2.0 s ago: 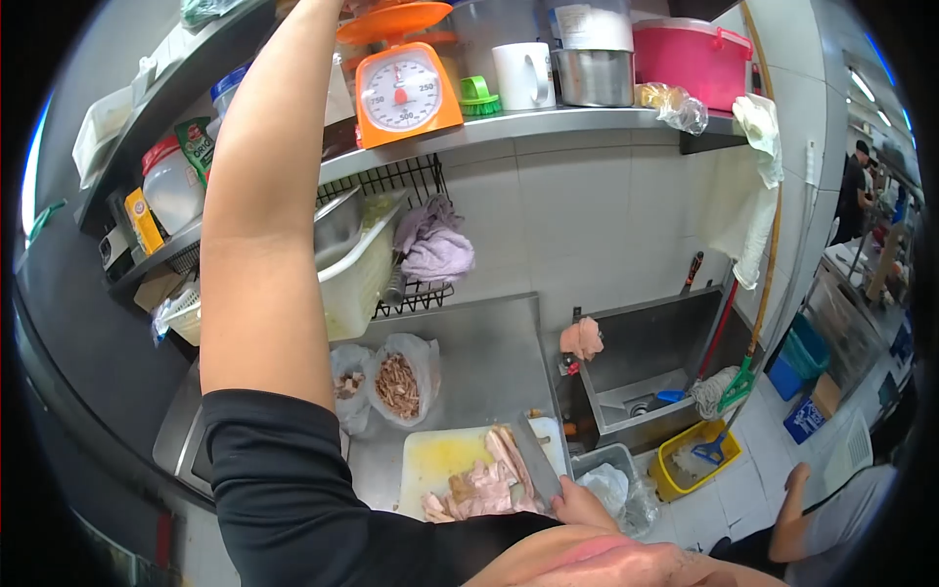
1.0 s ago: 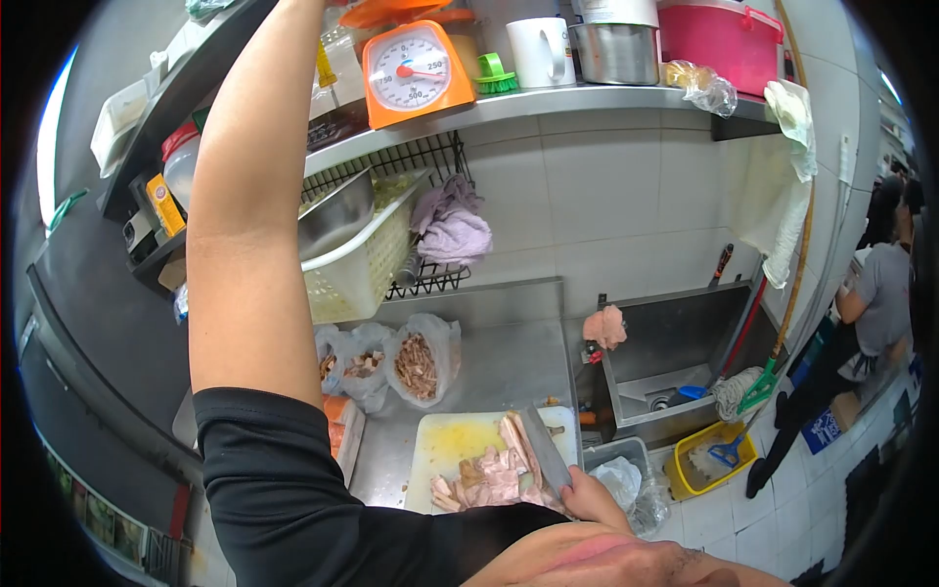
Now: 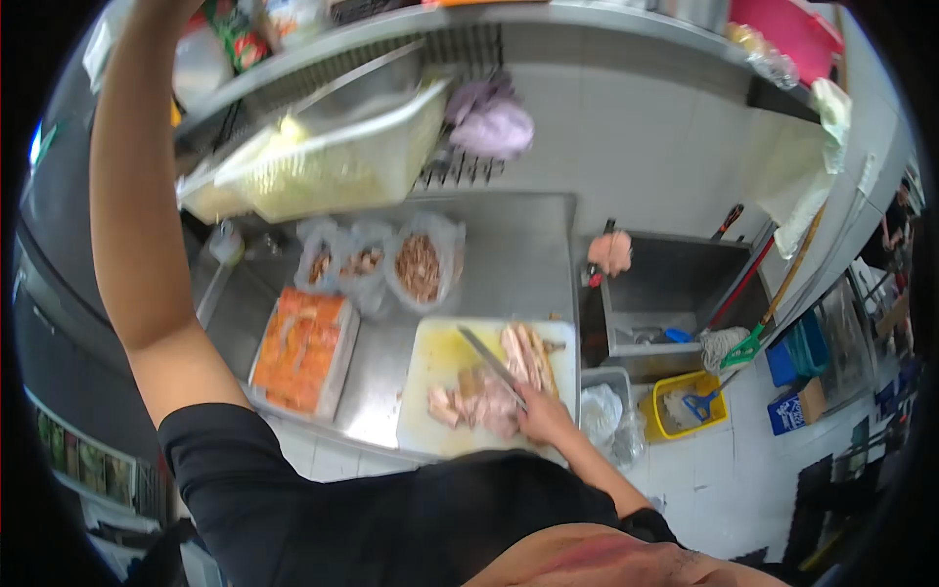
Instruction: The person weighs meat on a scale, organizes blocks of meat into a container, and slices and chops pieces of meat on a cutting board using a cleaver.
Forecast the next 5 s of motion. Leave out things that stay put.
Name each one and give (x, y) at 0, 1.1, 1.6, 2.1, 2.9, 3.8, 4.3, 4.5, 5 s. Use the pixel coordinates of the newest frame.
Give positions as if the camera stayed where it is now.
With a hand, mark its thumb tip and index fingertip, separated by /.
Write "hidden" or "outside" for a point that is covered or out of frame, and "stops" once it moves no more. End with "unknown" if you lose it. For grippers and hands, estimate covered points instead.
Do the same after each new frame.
large kitchen knife: (500, 370) (425, 414) (416, 410) (417, 414) (435, 415) (525, 390) (562, 396) (579, 399) (575, 397)
pork belly block with orange skin: hidden (414, 419) (414, 422) (414, 422) (413, 420) (329, 231) outside outside hidden
right hand: (516, 412)/(515, 387) (452, 455)/(450, 435) (441, 449)/(443, 436) (443, 450)/(444, 442) (457, 447)/(458, 435) (543, 437)/(544, 421) unknown

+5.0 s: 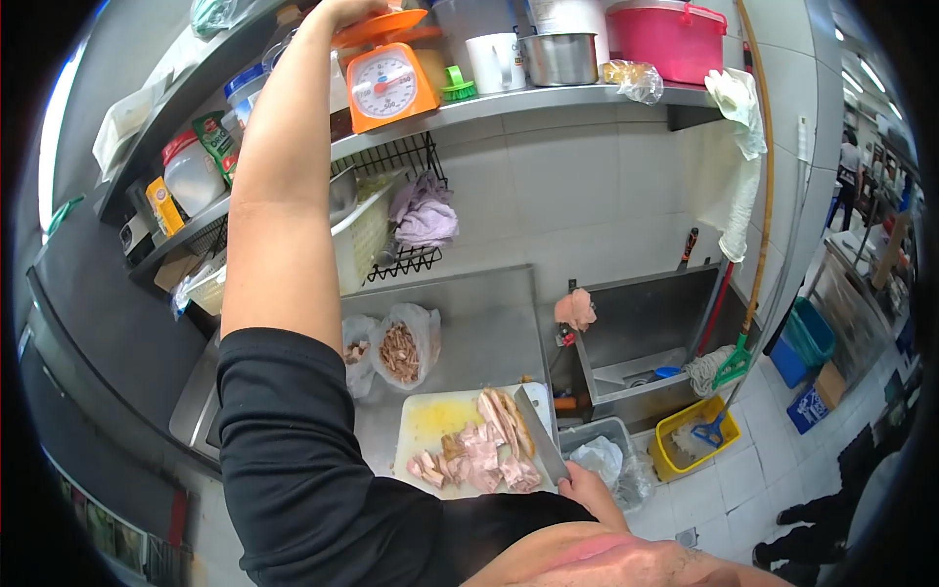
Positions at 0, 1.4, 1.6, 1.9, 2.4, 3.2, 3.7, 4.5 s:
large kitchen knife: (544, 443) hidden (467, 448) (434, 436) (451, 453) stops
pork belly block with orange skin: hidden hidden hidden (270, 462) (287, 483) (301, 502) (329, 564) (276, 467)

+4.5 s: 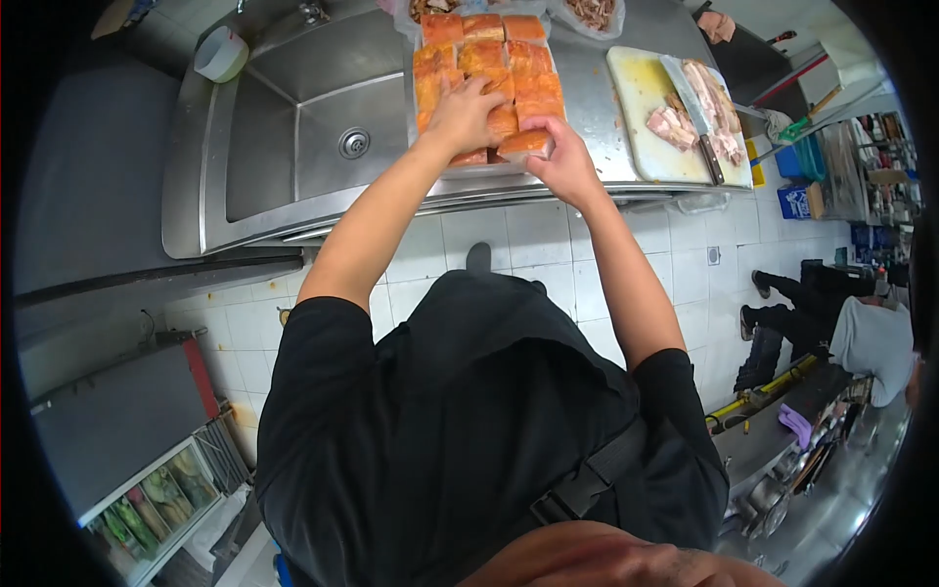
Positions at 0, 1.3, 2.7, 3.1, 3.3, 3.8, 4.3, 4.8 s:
pork belly block with orange skin: (524, 145) (540, 131) (547, 130) (545, 136) (541, 135) (539, 135) (542, 126) (522, 147)
left hand: (494, 139)/(499, 102) (529, 150)/(529, 115) (541, 146)/(542, 117) (543, 153)/(548, 128) (538, 152)/(546, 132) (539, 151)/(549, 134) (543, 144)/(553, 125) (465, 44)/(447, 15)
right hand: (531, 161)/(528, 130) (553, 131)/(568, 109) (562, 132)/(564, 116) (560, 134)/(565, 125) (558, 122)/(560, 113) (559, 127)/(552, 112) (563, 122)/(553, 94) (536, 64)/(534, 41)

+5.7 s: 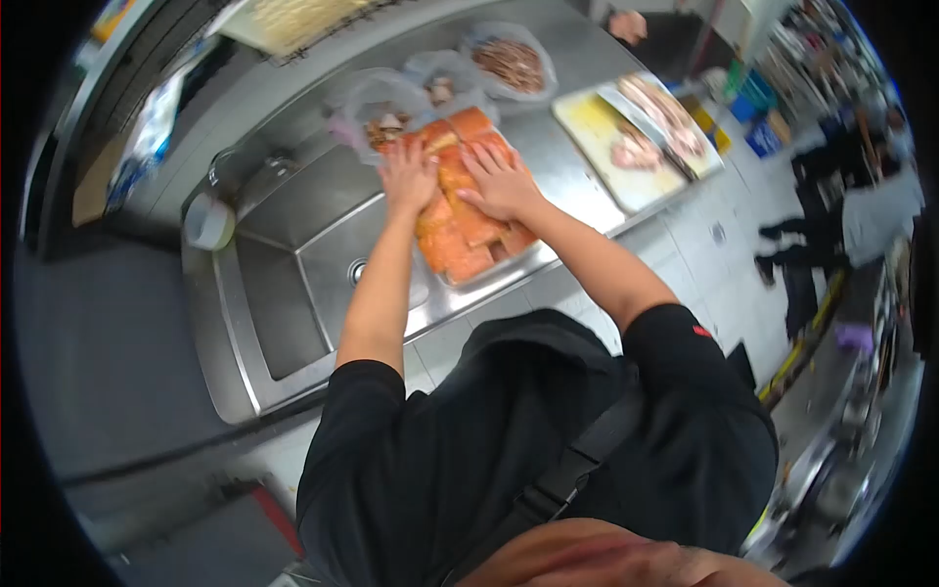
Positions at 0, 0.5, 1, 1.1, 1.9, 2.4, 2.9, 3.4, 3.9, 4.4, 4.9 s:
large kitchen knife: (648, 131) (648, 131) (648, 131) (648, 131) (652, 120) (653, 167) (645, 132) (636, 159) (642, 154) (632, 149) (626, 146)
short strip of pork with browned side: (632, 158) (632, 158) (632, 158) (632, 158) (637, 160) (598, 142) (625, 135) (630, 128) stops
small pink pork scrap: hidden hidden hidden hidden hidden (613, 185) (615, 195) (604, 196) (641, 152) stops

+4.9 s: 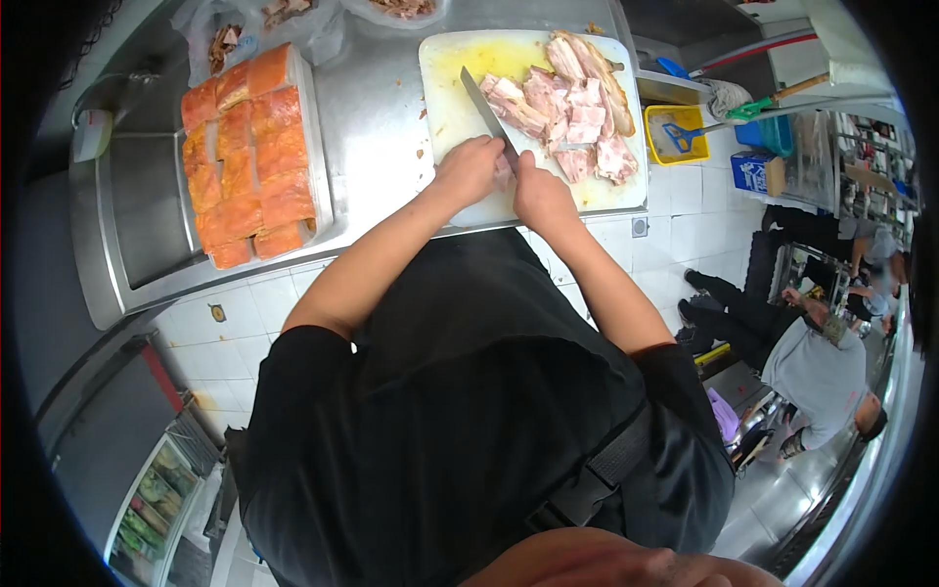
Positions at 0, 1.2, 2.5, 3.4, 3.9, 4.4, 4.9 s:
large kitchen knife: (497, 132) (493, 131) (483, 117) (593, 121) (605, 122) (569, 133) (549, 129)
short strip of pork with browned side: (515, 109) (515, 109) (515, 109) (515, 109) (526, 108) (508, 144) (505, 142)
left hand: (490, 165)/(497, 155) (481, 164)/(491, 160) (482, 158)/(486, 154) (506, 182)/(508, 173) (520, 122)/(532, 106) (486, 148)/(496, 137) (468, 123)/(469, 116)
right hand: (524, 180)/(530, 169) (517, 173)/(520, 159) (509, 167)/(513, 157) (597, 153)/(606, 140) (608, 155)/(613, 142) (586, 166)/(587, 150) (574, 162)/(574, 149)

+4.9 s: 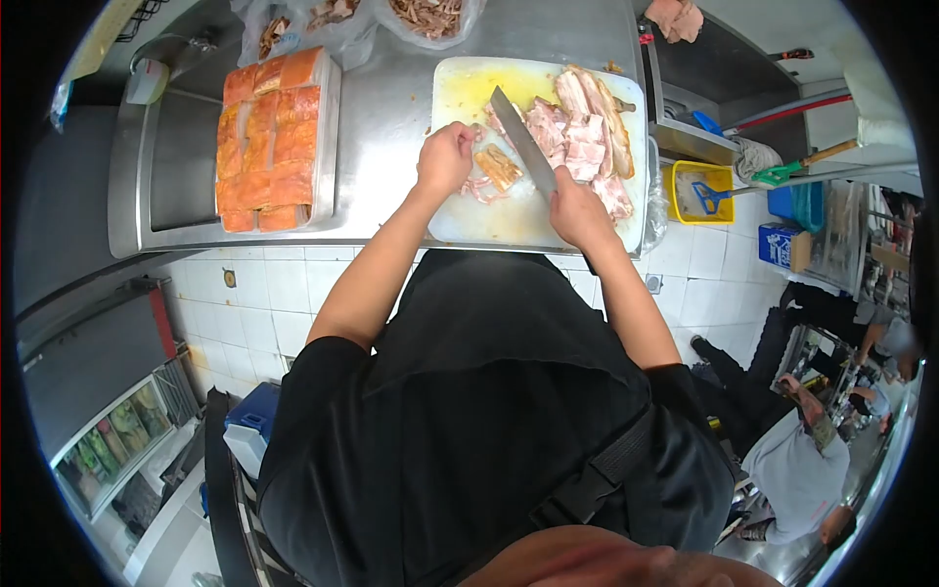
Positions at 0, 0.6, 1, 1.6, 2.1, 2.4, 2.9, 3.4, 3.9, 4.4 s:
large kitchen knife: (533, 157) (565, 152) (515, 160) (489, 141) (487, 145) (482, 142) (486, 153) (483, 155) (498, 142) (639, 150)
left hand: (465, 144)/(467, 138) (496, 156)/(504, 143) (485, 170)/(492, 164) (488, 167)/(491, 165) (484, 170)/(489, 165) (484, 172)/(487, 168) (478, 184)/(482, 182) (480, 184)/(484, 181) (478, 181)/(481, 178) (500, 198)/(500, 186)
right hand: (558, 194)/(561, 183) (577, 195)/(586, 183) (549, 195)/(547, 182) (525, 180)/(526, 169) (518, 184)/(521, 170) (514, 183)/(516, 167) (513, 193)/(516, 178) (507, 195)/(511, 183) (517, 176)/(525, 162) (635, 190)/(648, 177)

